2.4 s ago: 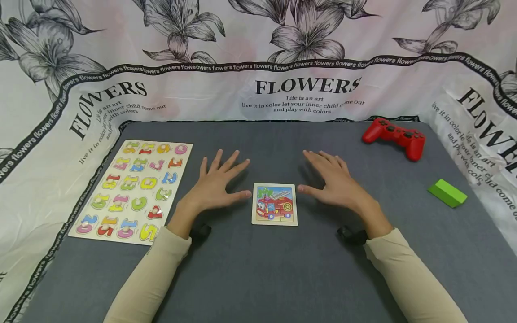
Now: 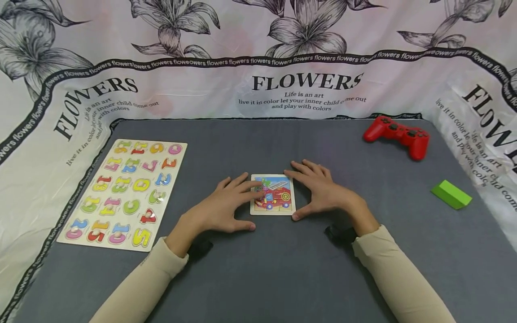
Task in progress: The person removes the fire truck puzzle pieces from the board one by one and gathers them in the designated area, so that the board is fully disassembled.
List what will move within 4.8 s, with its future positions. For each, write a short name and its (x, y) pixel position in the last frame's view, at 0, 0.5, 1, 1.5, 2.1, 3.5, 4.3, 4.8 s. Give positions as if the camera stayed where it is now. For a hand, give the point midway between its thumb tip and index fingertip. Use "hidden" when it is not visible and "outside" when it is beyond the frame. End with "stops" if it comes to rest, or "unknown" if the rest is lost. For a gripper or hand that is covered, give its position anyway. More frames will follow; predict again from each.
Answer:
right hand: (292, 193) (292, 192) (285, 180) (270, 180) (265, 183) stops

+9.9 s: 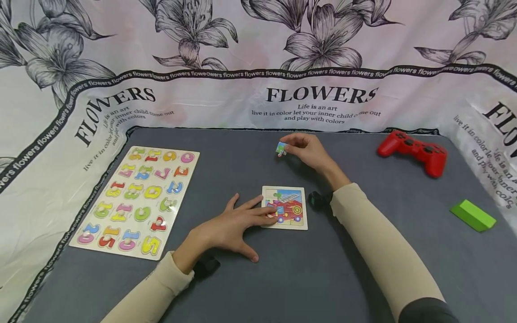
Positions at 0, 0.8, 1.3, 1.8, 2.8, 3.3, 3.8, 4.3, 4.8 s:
right hand: (287, 145) (280, 143) (280, 146) (280, 143) (287, 142) (312, 137) (307, 157) (288, 189) (286, 194)

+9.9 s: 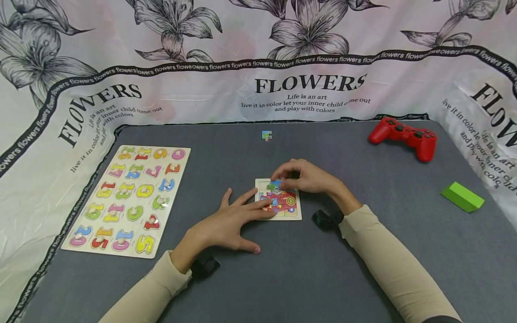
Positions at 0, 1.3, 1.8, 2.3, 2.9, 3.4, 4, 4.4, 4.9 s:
blue puzzle piece with green tab: (276, 185) (277, 184) (276, 182) (277, 176) (287, 157) (286, 135) stops
right hand: (280, 183) (280, 183) (280, 181) (283, 173) (293, 154) (292, 134) (289, 131) (289, 134) (290, 137)

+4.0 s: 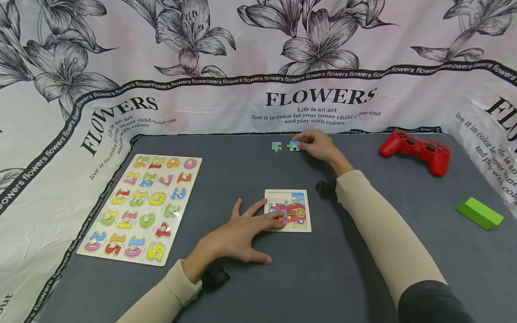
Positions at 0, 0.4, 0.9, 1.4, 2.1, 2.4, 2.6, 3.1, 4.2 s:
right hand: (299, 142) (299, 145) (300, 147) (301, 147) (301, 146) (301, 146) (301, 146) (301, 146) (310, 152)

